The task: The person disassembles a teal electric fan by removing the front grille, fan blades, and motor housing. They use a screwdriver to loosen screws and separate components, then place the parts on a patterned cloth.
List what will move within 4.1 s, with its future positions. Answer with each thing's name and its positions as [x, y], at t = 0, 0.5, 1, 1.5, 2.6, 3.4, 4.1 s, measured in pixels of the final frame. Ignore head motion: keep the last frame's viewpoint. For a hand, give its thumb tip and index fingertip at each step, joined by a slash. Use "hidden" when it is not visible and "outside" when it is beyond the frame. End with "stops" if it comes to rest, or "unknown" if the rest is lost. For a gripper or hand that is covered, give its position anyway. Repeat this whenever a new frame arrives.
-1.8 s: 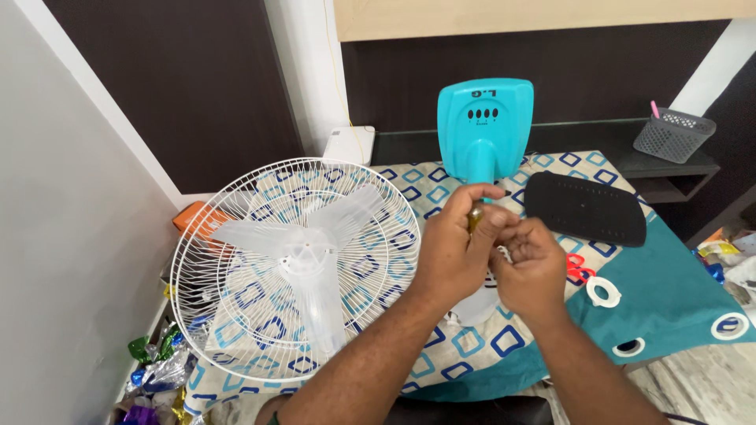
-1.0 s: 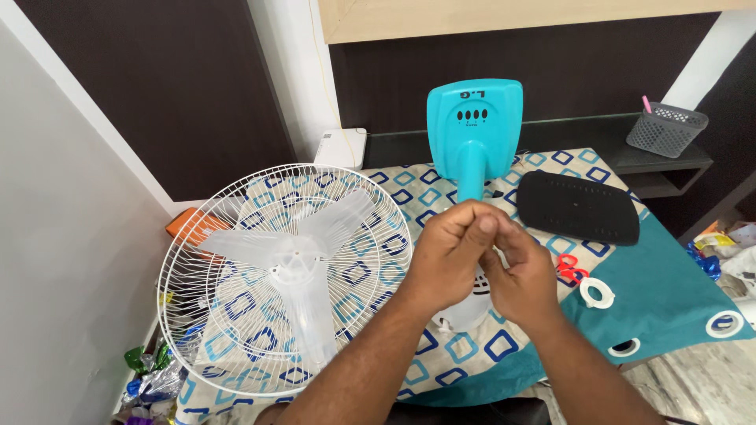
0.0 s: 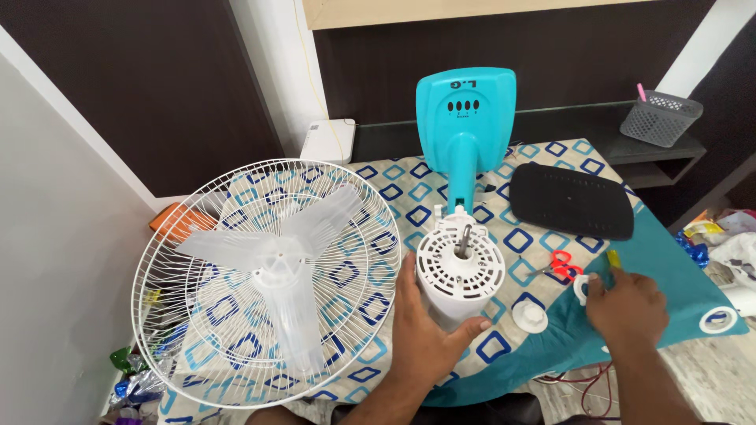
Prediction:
translucent three-blade fan propeller: [279, 266] [279, 266] [279, 266] [271, 253] [43, 344] [94, 308] [241, 271]
white wire fan grille: [268, 281] [268, 281] [268, 281] [268, 281] [273, 285] [280, 285] [283, 286]
left hand: [489, 324]/[407, 257] [459, 334]/[393, 267] [328, 338]/[261, 284] [297, 330]/[245, 282] [125, 422]/[57, 406] [165, 396]/[112, 370] [273, 355]/[245, 324]
right hand: [595, 280]/[614, 270] [514, 264]/[525, 250] [501, 267]/[499, 259] [540, 281]/[534, 282] [373, 338]/[382, 360] [385, 332]/[377, 346] [432, 373]/[418, 363]

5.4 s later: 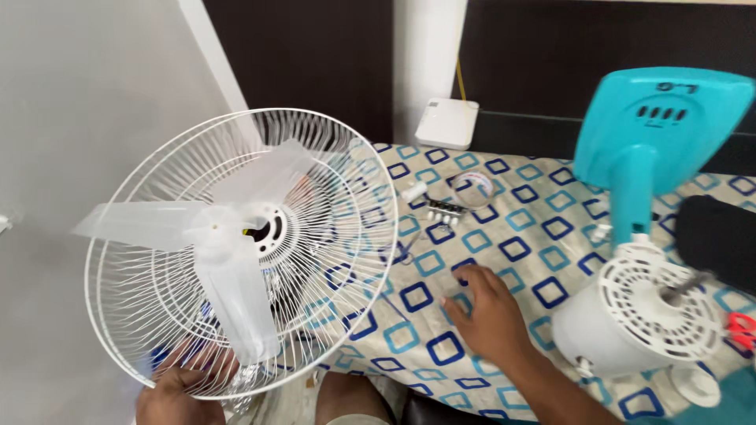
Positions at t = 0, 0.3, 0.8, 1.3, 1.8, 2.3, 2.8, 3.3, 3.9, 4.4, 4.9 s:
translucent three-blade fan propeller: [217, 229] [188, 245] [210, 237] [227, 229] [252, 225] [250, 219] [245, 223] [249, 229] [244, 227] stops
white wire fan grille: [246, 248] [216, 262] [235, 253] [252, 245] [276, 237] [281, 235] [275, 240] [279, 243] [276, 241] stops
push-button switch assembly with white capacitor: [437, 205] [437, 205] [437, 205] [437, 205] [437, 205] [437, 205] [437, 205] [437, 205] [437, 205] [421, 200] [433, 210]
left hand: [190, 375]/[184, 345] [173, 385]/[163, 359] [192, 372]/[187, 347] [213, 358]/[209, 340] [242, 340]/[236, 322] [239, 340]/[229, 322] [233, 344]/[222, 323] [237, 342]/[229, 327] [233, 345]/[222, 322] [227, 344]/[219, 319] [227, 346]/[219, 322]
right hand: [448, 304]/[460, 277] [436, 251]/[451, 221] [422, 247]/[421, 235] [437, 258]/[434, 254] [435, 257]/[429, 253] [435, 259]/[431, 256] [469, 224]/[471, 223] [430, 265]/[435, 254] [463, 211]/[455, 215] [425, 212]/[430, 208] [451, 200]/[459, 210]

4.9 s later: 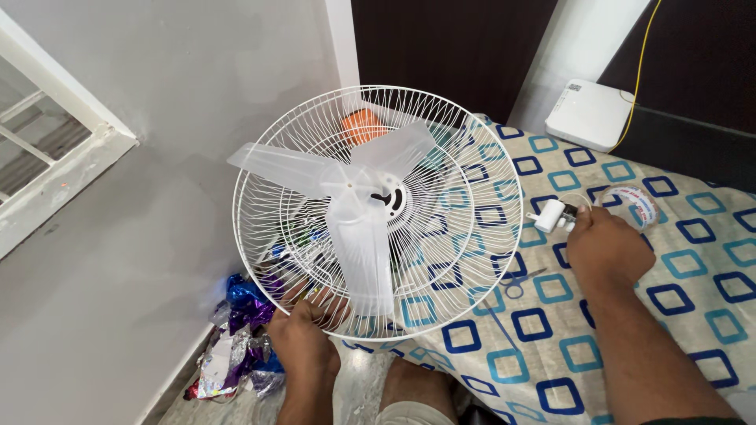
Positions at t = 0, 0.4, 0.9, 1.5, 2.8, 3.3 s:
translucent three-blade fan propeller: [351, 188] [356, 189] [400, 194] [487, 214] [528, 225] [528, 225]
white wire fan grille: [378, 210] [384, 211] [425, 219] [501, 238] [543, 254] [543, 254]
push-button switch assembly with white capacitor: [558, 216] [564, 232] [681, 267] outside outside outside
left hand: [313, 310]/[307, 281] [319, 310]/[314, 280] [357, 315]/[348, 285] [431, 316]/[433, 299] outside outside/[685, 380]
right hand: [586, 209]/[590, 222] [597, 227]/[600, 228] [729, 261]/[688, 265] outside outside outside

